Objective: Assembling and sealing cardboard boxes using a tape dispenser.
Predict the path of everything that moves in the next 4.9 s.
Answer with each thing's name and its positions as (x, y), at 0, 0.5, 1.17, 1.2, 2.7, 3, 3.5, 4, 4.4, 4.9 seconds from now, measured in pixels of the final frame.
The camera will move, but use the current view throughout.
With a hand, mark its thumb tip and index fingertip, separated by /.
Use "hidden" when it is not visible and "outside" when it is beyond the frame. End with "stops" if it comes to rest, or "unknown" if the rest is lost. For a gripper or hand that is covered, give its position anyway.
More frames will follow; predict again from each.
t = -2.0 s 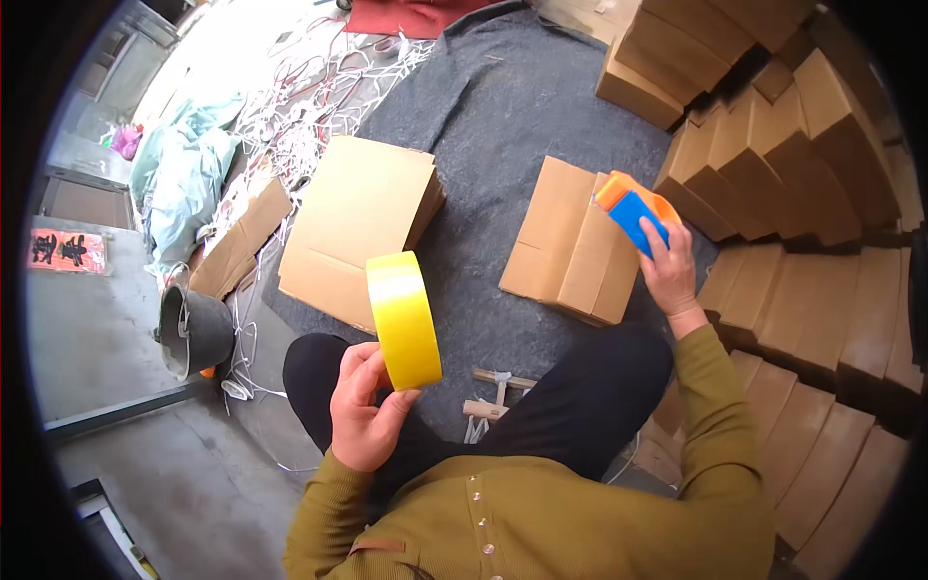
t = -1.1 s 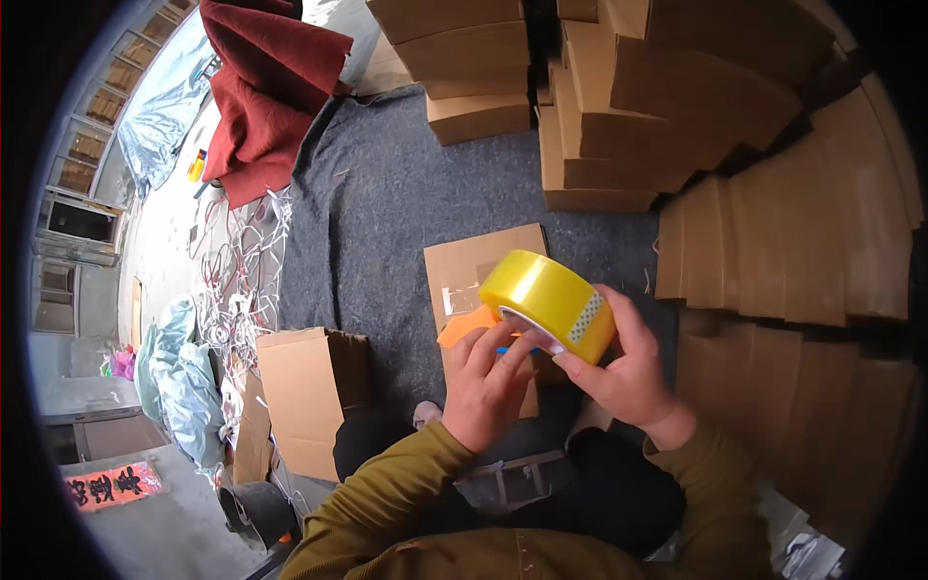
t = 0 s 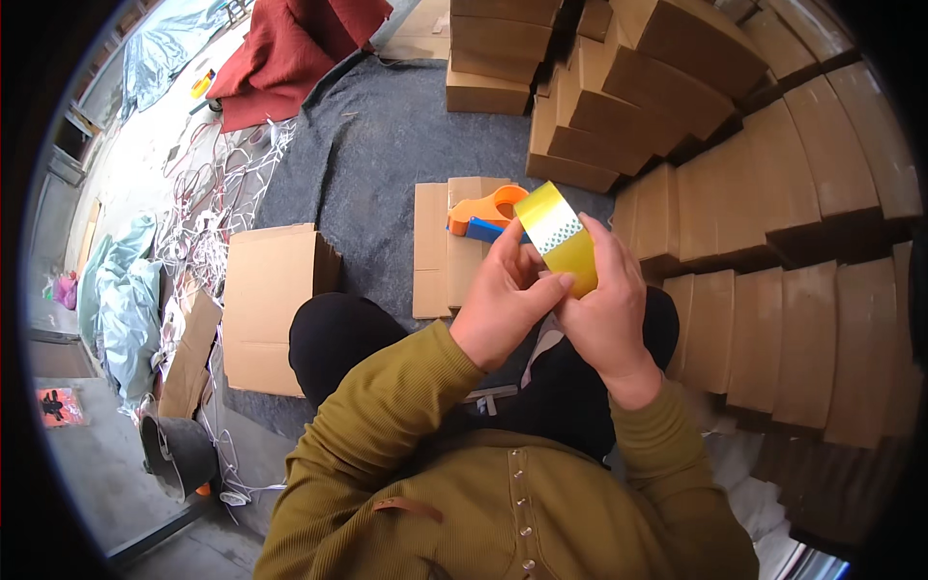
yellow tape roll: (557, 239) (548, 302) (546, 307) (546, 307) (525, 311) (526, 315) (528, 358) (531, 371) (541, 366) (596, 355)
left hand: (570, 277)/(552, 212) (535, 317)/(536, 264) (533, 331)/(531, 276) (532, 330)/(532, 276) (524, 344)/(503, 279) (527, 351)/(505, 283) (489, 329)/(523, 306) (483, 316)/(519, 325) (508, 307)/(535, 318) (560, 293)/(585, 316)
right hand: (557, 273)/(583, 216) (543, 350)/(575, 291) (535, 355)/(570, 305) (534, 355)/(568, 305) (546, 339)/(548, 292) (551, 336)/(546, 300) (561, 338)/(565, 325) (548, 338)/(542, 312) (535, 330)/(543, 314) (699, 272)/(707, 261)

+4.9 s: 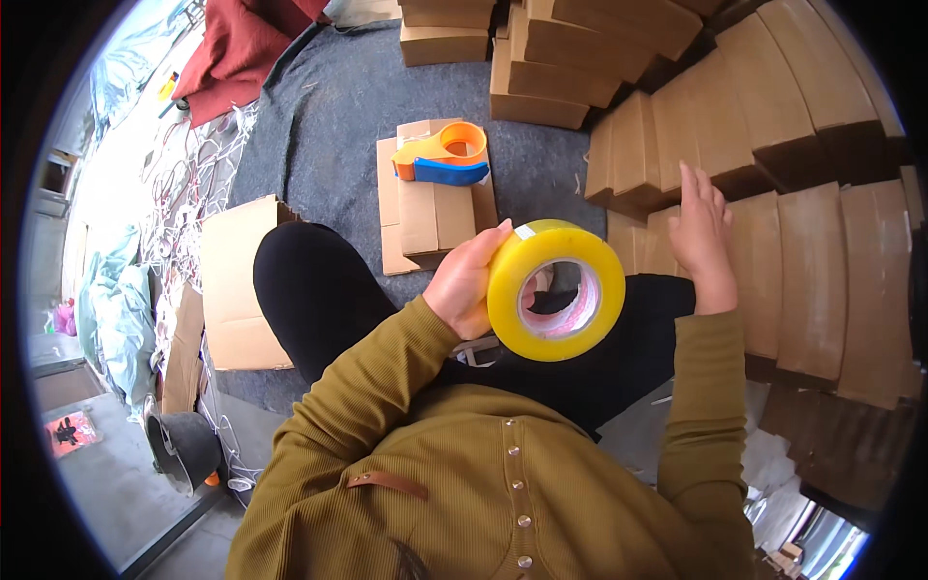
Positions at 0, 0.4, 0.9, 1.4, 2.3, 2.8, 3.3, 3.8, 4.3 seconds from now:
yellow tape roll: (555, 290) (532, 275) (458, 234) (427, 215) (445, 228) (449, 231) (450, 231) (450, 233) (455, 239)
left hand: (505, 222)/(538, 246) (491, 197)/(519, 229) (437, 263)/(442, 201) (441, 243)/(420, 203) (454, 250)/(436, 208) (458, 249)/(437, 211) (459, 251)/(440, 211) (459, 253)/(440, 212) (458, 261)/(443, 220)
right hand: (675, 195)/(683, 181) (599, 272)/(557, 222) (494, 272)/(488, 215) (447, 239)/(439, 213) (467, 235)/(465, 224) (472, 240)/(474, 230) (471, 240)/(476, 231) (473, 245)/(480, 240) (478, 249)/(483, 242)

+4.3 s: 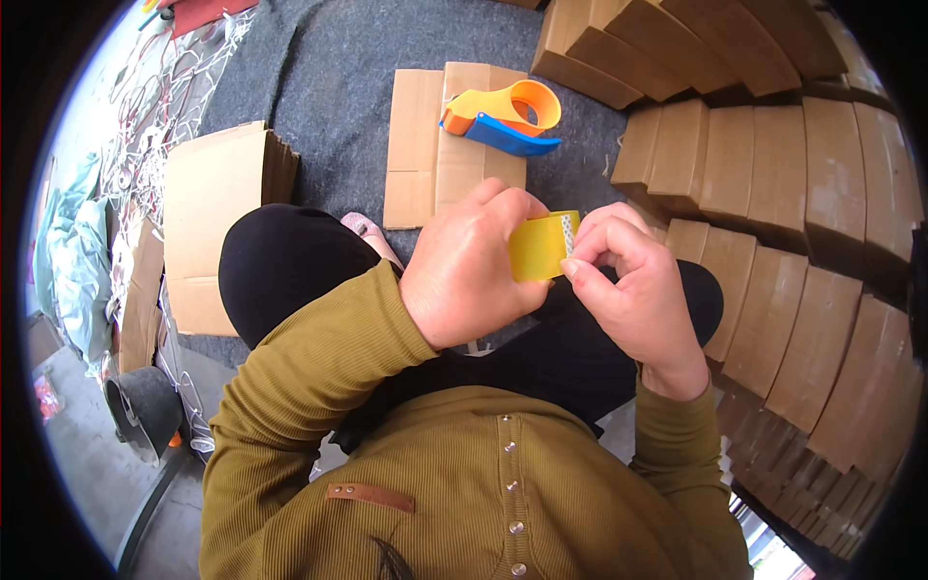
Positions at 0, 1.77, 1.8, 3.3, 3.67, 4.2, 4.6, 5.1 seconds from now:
yellow tape roll: (544, 246) (547, 224) (547, 225) (548, 270) (547, 289) (545, 295) (555, 251) (559, 231)
left hand: (539, 272)/(531, 218) (540, 249)/(531, 191) (540, 250)/(531, 191) (564, 280)/(548, 227) (572, 283)/(553, 246) (568, 289)/(552, 252) (562, 275)/(541, 219) (557, 255)/(538, 203)
right hand: (571, 267)/(582, 262) (583, 252)/(582, 242) (581, 252)/(583, 243) (612, 262)/(612, 244) (612, 274)/(618, 268) (610, 275)/(611, 269) (596, 267)/(596, 255) (591, 261)/(597, 263)

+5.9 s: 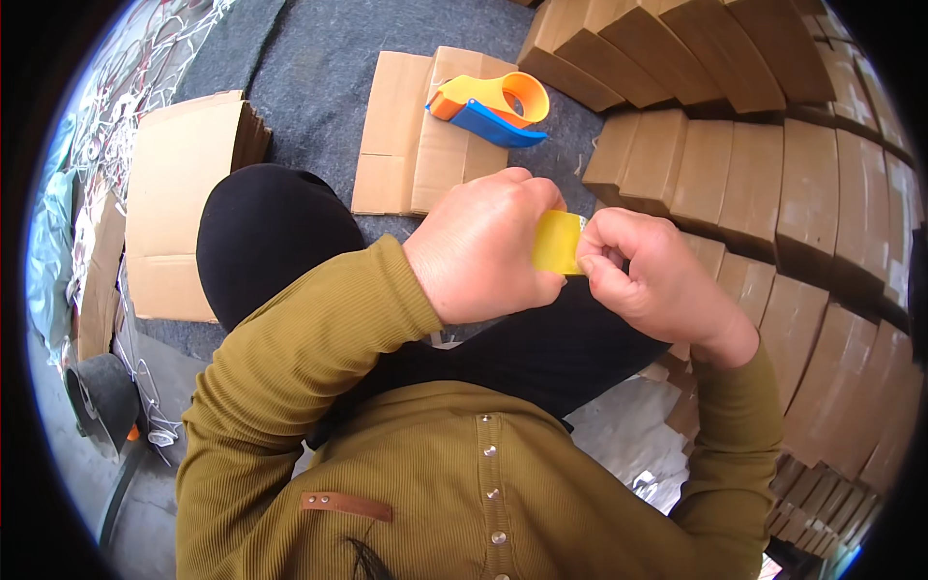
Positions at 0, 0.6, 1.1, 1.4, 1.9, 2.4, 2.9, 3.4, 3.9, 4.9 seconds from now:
yellow tape roll: (557, 244) (559, 245) (551, 234) (553, 249) (552, 271) (555, 265) (557, 256) (560, 244) (560, 246) (560, 233)
left hand: (548, 271)/(547, 217) (550, 274)/(543, 219) (552, 267)/(538, 217) (553, 278)/(541, 224) (557, 305)/(552, 243) (550, 301)/(549, 242) (541, 293)/(550, 229) (552, 291)/(556, 221) (550, 274)/(564, 215) (554, 259)/(561, 197)
right hand: (593, 264)/(600, 262) (606, 244)/(598, 257) (581, 257)/(589, 245) (587, 254)/(595, 250) (599, 260)/(611, 259) (608, 285)/(623, 234) (604, 266)/(613, 267) (614, 257)/(624, 263) (589, 252)/(602, 260) (592, 238)/(594, 243)

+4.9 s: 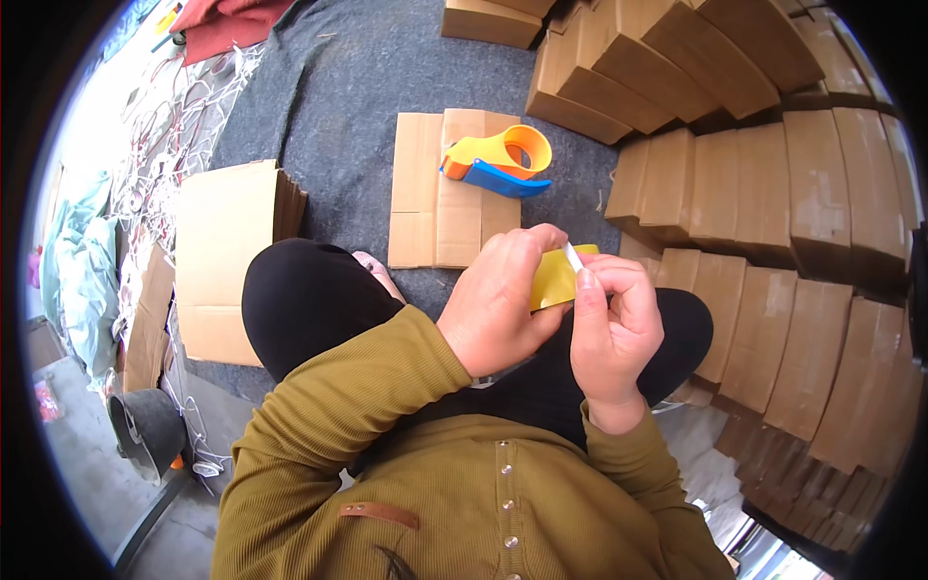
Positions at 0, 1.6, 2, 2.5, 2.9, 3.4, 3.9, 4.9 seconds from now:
yellow tape roll: (560, 277) (514, 251) (479, 255) (391, 230) (386, 226) (469, 246) (501, 260) (516, 301)
orange and blue tape dispenser: (497, 159) (497, 159) (497, 159) (499, 164) (526, 156) (583, 193) (593, 218) (577, 260)
left hand: (559, 301)/(556, 245) (520, 284)/(502, 241) (461, 280)/(429, 236) (353, 237)/(329, 225) (350, 233)/(325, 222) (402, 223)/(414, 194) (431, 227)/(447, 191) (470, 253)/(493, 222)
right hand: (588, 278)/(590, 283) (537, 253)/(540, 257) (582, 304)/(578, 280) (517, 198)/(527, 182) (554, 165)/(561, 166) (638, 197)/(587, 190) (644, 228)/(595, 221) (627, 268)/(573, 257)

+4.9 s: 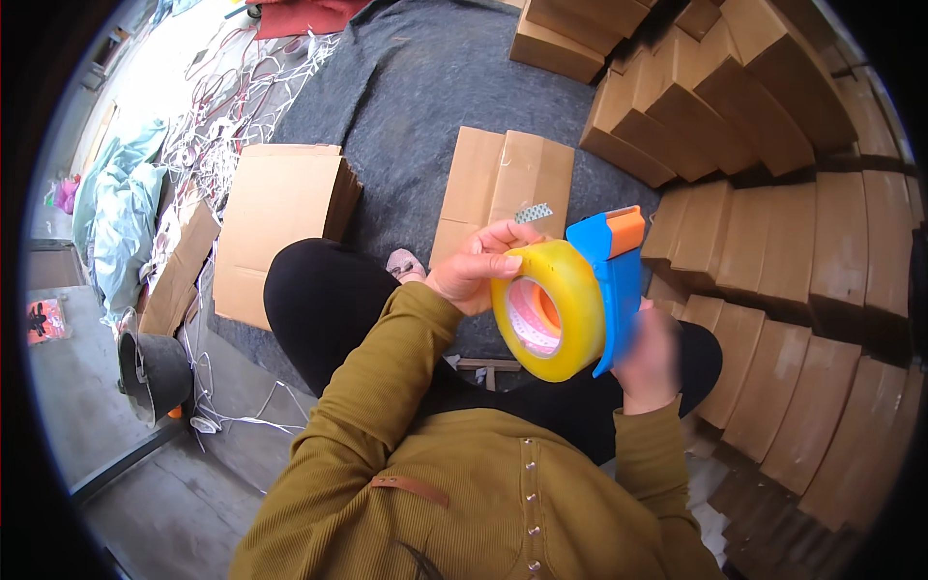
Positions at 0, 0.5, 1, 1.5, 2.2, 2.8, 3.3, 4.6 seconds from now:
yellow tape roll: (550, 310) (558, 301) (563, 301) (571, 299) (569, 314) (570, 323) (568, 300) (565, 307)
orange and blue tape dispenser: (609, 283) (604, 275) (614, 269) (623, 291) (614, 281) (612, 289) (619, 274) (574, 344)
left hand: (517, 260)/(540, 237) (543, 257)/(553, 235) (552, 280)/(556, 243) (557, 307)/(565, 247) (563, 269)/(561, 231) (565, 281)/(565, 237) (564, 304)/(542, 228) (546, 277)/(546, 282)
right hand: (652, 298)/(606, 282) (622, 299)/(613, 268) (603, 330)/(617, 265) (611, 365)/(633, 267) (671, 298)/(587, 291) (677, 322)/(582, 277) (590, 329)/(616, 280) (578, 399)/(574, 331)

